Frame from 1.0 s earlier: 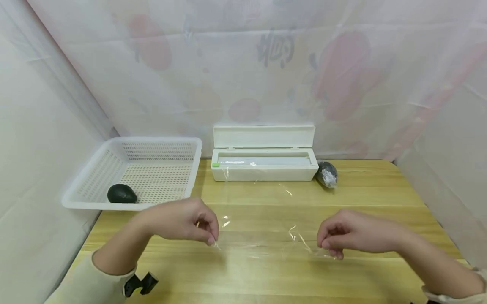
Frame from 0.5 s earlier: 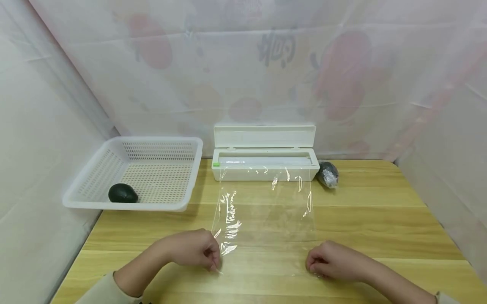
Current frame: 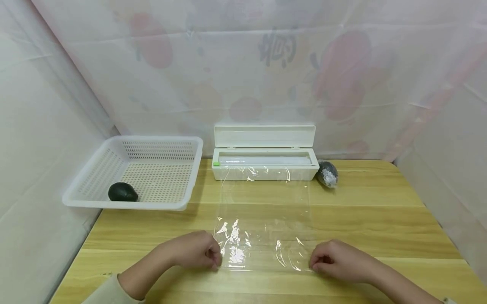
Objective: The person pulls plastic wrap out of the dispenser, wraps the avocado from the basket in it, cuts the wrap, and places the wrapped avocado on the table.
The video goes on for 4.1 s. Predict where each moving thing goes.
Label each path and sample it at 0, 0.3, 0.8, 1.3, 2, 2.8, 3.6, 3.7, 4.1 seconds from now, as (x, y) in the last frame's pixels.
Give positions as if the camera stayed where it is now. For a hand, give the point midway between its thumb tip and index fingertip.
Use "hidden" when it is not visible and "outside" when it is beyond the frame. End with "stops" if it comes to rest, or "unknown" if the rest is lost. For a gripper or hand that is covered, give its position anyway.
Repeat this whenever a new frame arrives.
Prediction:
dark green avocado: (123, 193) (123, 193) (123, 193) (123, 193) (123, 193) (125, 189) (129, 183) (129, 177) (150, 159)
left hand: (222, 272) (225, 268) (240, 221) (241, 210) (237, 203) (133, 178) (141, 181) (141, 174) (164, 156)
right hand: (321, 272) (320, 277) (313, 260) (308, 214) (317, 203) (318, 202) (312, 212) (313, 218) (316, 263)

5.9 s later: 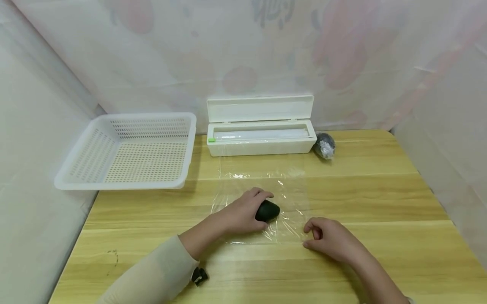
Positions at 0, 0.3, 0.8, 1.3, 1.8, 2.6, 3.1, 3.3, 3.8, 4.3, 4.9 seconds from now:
clear plastic wrap sheet: (263, 198) (263, 198) (263, 194) (262, 192) (262, 192) (262, 191) (262, 190) (262, 190) (262, 187) stops
left hand: (278, 212) (277, 210) (272, 212) (253, 233) (249, 227) (252, 223) (252, 214) (258, 214) (267, 211) (268, 203) (268, 201)
right hand: (313, 240) (310, 243) (309, 237) (309, 230) (309, 227) (280, 217) (269, 213) (269, 208) (266, 201) (269, 191) (267, 211)

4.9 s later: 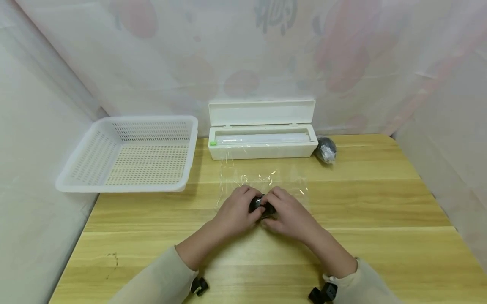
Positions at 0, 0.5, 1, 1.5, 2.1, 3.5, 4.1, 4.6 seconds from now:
dark green avocado: (263, 207) (260, 203) (263, 201) (264, 195) (261, 191) (262, 188) stops
clear plastic wrap sheet: (263, 187) (263, 186) (263, 183) (263, 180) (263, 179) stops
left hand: (270, 205) (264, 200) (267, 203) (268, 195) (259, 189) (270, 188) (270, 188) (269, 185)
right hand: (269, 215) (267, 207) (267, 201) (271, 193) (274, 193) (287, 186) (281, 187) (274, 193)

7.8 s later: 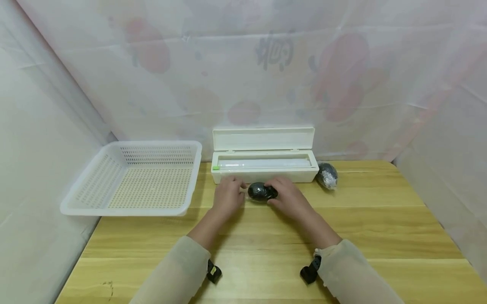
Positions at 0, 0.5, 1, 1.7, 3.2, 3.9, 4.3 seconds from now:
left hand: (250, 192) (258, 192) (262, 186) (272, 191) (269, 190) (267, 187) (267, 187)

